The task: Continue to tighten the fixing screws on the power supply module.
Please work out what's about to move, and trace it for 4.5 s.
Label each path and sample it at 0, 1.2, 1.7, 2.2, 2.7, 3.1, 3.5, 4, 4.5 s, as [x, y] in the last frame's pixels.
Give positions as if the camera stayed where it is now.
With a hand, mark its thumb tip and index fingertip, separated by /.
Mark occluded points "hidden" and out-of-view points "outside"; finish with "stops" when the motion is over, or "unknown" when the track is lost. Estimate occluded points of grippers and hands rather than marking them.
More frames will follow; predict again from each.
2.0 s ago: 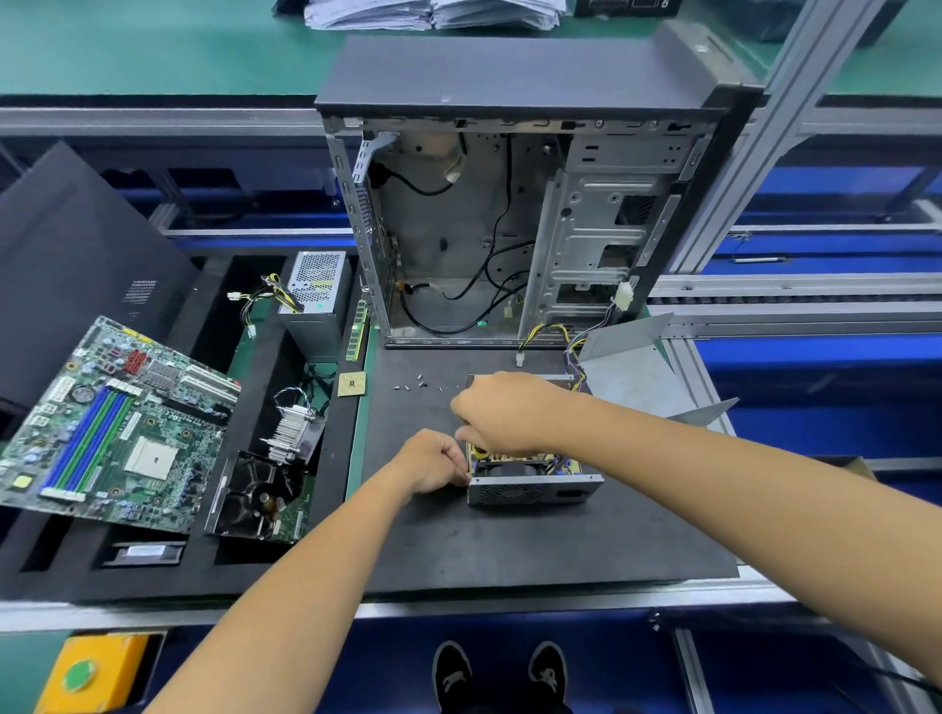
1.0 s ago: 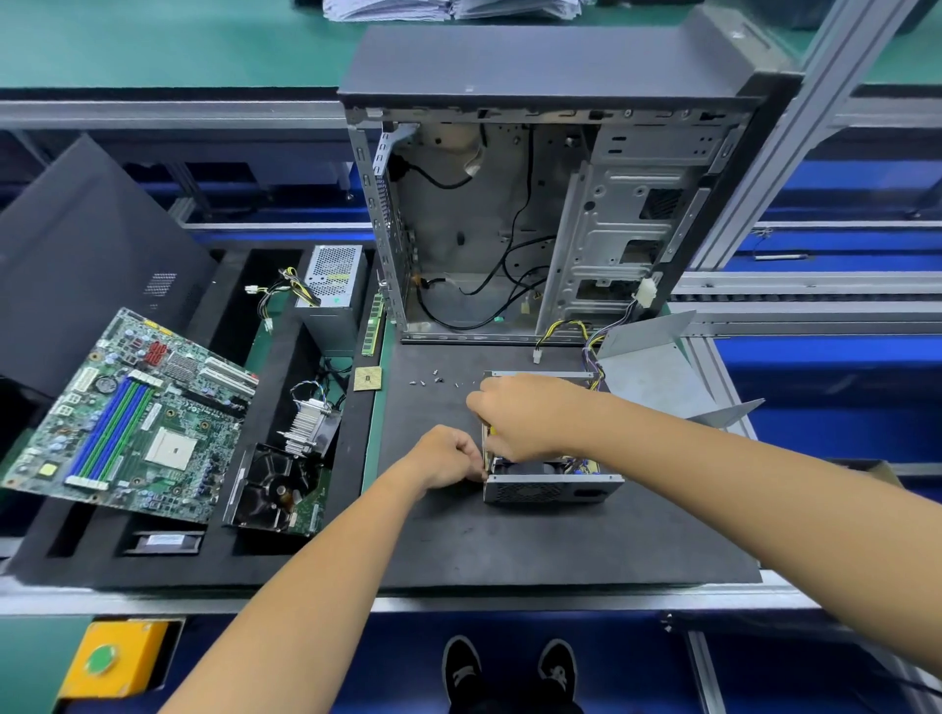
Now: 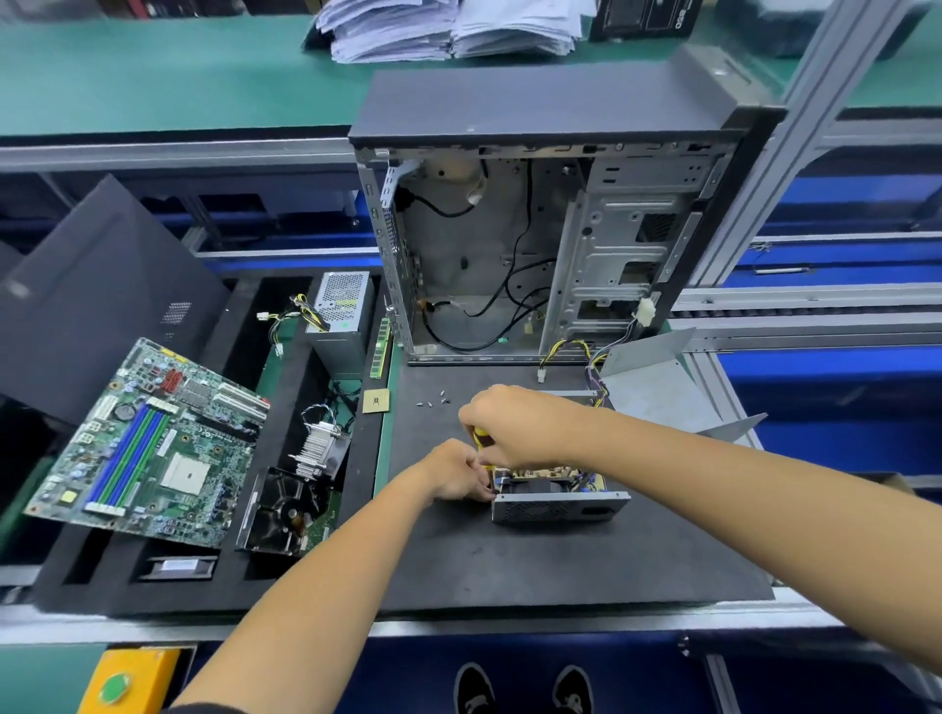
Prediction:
yellow and black screwdriver: [481, 439] [506, 358] [573, 331] [642, 326] [636, 321] [640, 306] [658, 316] [662, 335] [646, 337]
small silver screw: hidden hidden [548, 373] [611, 377] hidden hidden hidden hidden hidden
left hand: [478, 495]/[482, 493] [442, 391]/[449, 391] [545, 371]/[545, 369] [606, 377]/[600, 372] [608, 380]/[616, 368] [616, 376]/[617, 365] [598, 361]/[582, 378] [626, 404]/[582, 388] [603, 394]/[597, 380]
right hand: [474, 447]/[477, 434] [505, 346]/[516, 344] [566, 290]/[584, 296] [632, 285]/[648, 292] [619, 281]/[635, 286] [624, 274]/[651, 287] [640, 292]/[669, 301] [644, 310]/[668, 314] [626, 319]/[655, 318]

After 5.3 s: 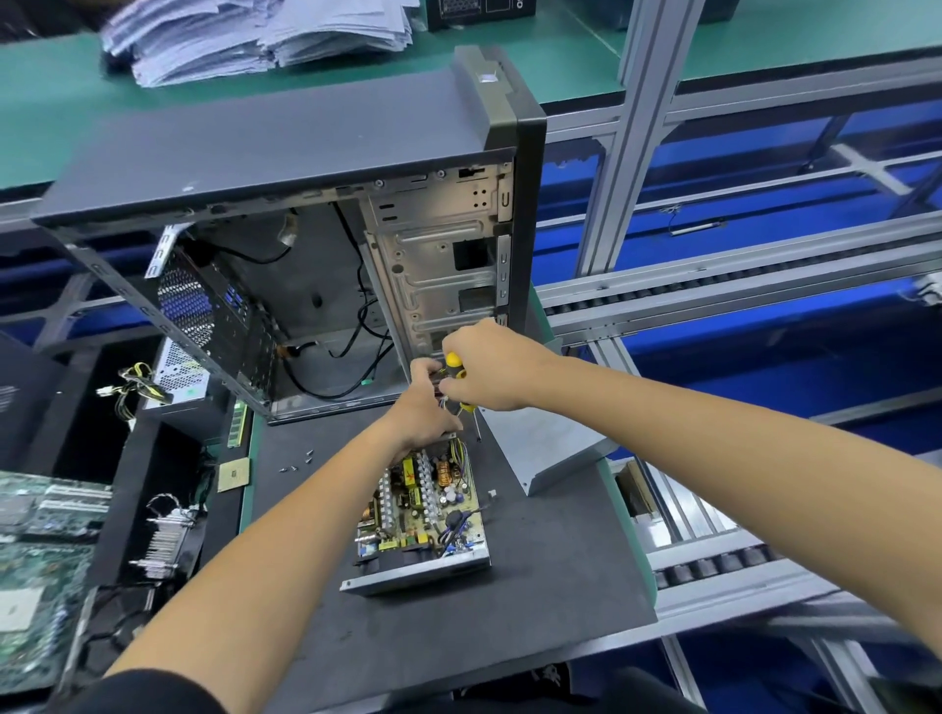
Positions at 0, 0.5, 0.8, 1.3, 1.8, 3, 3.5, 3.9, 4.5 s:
yellow and black screwdriver: [464, 395] [465, 400] [471, 405] [452, 397] [455, 402] [455, 438] hidden hidden hidden
left hand: [460, 421]/[445, 376] [458, 454]/[482, 424] [468, 464]/[458, 443] [461, 450]/[462, 443] [476, 464]/[477, 434] [454, 460]/[444, 451] [455, 456]/[460, 443] [456, 460]/[454, 450] [458, 459]/[452, 452]
right hand: [445, 375]/[467, 374] [450, 383]/[470, 379] [454, 386]/[477, 385] [447, 401]/[459, 397] [452, 402]/[459, 400] [446, 432]/[443, 408] [447, 437]/[437, 406] [451, 416]/[447, 412] [455, 415]/[453, 417]

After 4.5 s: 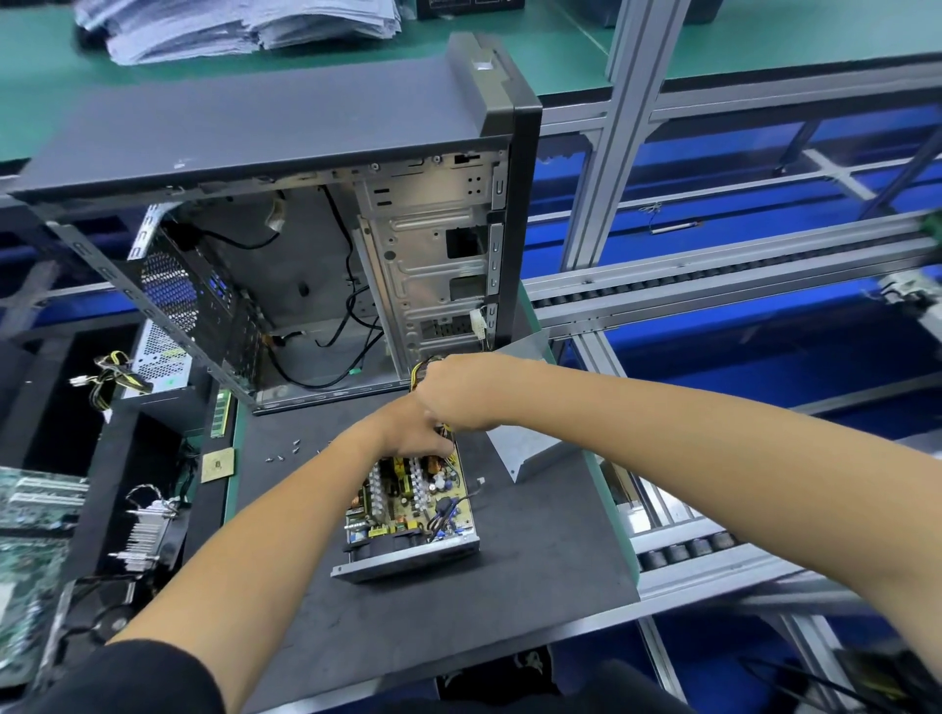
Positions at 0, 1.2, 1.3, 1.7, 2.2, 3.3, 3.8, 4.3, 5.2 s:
yellow and black screwdriver: hidden [442, 429] [440, 427] [440, 425] hidden [440, 419] [441, 389] [313, 354] [293, 393]
left hand: [447, 446]/[442, 439] [447, 447]/[449, 439] [447, 447]/[443, 436] [448, 450]/[445, 436] [448, 448]/[449, 435] [450, 446]/[450, 427] [452, 449]/[450, 430] [357, 418]/[357, 418] [329, 465]/[336, 462]
right hand: [446, 402]/[444, 404] [453, 407]/[431, 389] [444, 396]/[427, 390] [462, 415]/[429, 377] [457, 399]/[450, 402] [448, 406]/[458, 401] [452, 401]/[463, 382] [294, 360]/[312, 349] [284, 392]/[293, 384]

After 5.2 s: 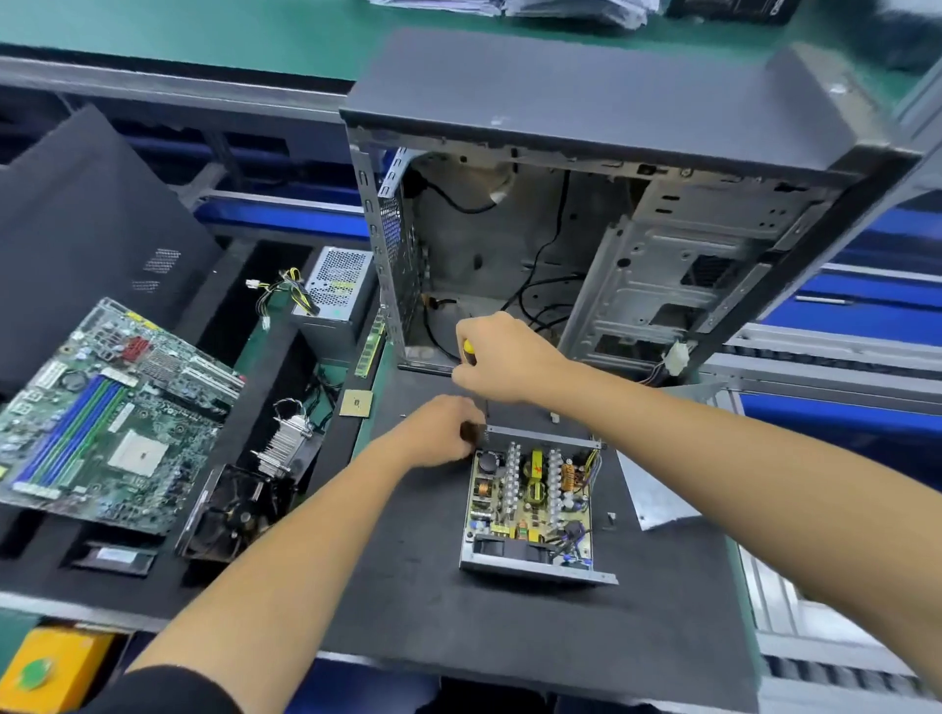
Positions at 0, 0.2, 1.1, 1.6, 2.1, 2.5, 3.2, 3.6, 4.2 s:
yellow and black screwdriver: [473, 368] [471, 364] [480, 373] [484, 347] [503, 355] [549, 340] [635, 399] [660, 478] [649, 510]
open power supply module: [533, 504] [533, 504] [533, 504] [533, 504] [533, 504] [533, 504] [541, 532] [543, 535] [533, 531]
small silver screw: hidden hidden hidden [466, 399] [485, 403] [513, 400] hidden hidden hidden
left hand: [463, 444]/[470, 443] [463, 451]/[463, 450] [445, 414]/[450, 416] [457, 403]/[464, 396] [479, 407]/[491, 399] [509, 408]/[520, 390] [597, 462]/[622, 445] [616, 531]/[647, 517] [601, 548]/[620, 543]
right hand: [465, 365]/[474, 359] [462, 364]/[476, 358] [472, 373]/[480, 369] [475, 330]/[489, 332] [497, 337]/[509, 339] [549, 309]/[562, 315] [622, 382]/[646, 386] [648, 463]/[673, 465] [638, 504]/[647, 500]

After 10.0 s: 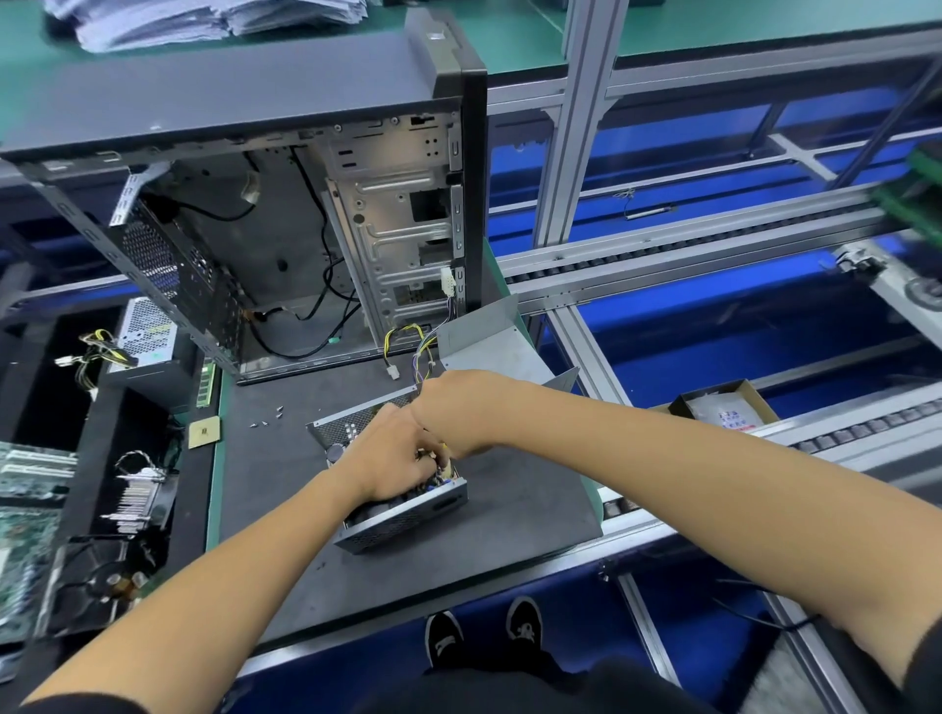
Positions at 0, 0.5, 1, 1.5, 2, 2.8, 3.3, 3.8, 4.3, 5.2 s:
yellow and black screwdriver: hidden hidden [425, 406] [444, 340] [431, 389] [430, 434] [424, 453] [425, 445] [426, 438] [429, 446]
left hand: [427, 458]/[435, 462] [428, 454]/[423, 452] [422, 452]/[434, 441] [424, 386]/[436, 365] [420, 401]/[429, 381] [407, 404]/[417, 386] [400, 444]/[413, 407] [419, 443]/[424, 399] [406, 428]/[397, 406] [405, 433]/[398, 407]

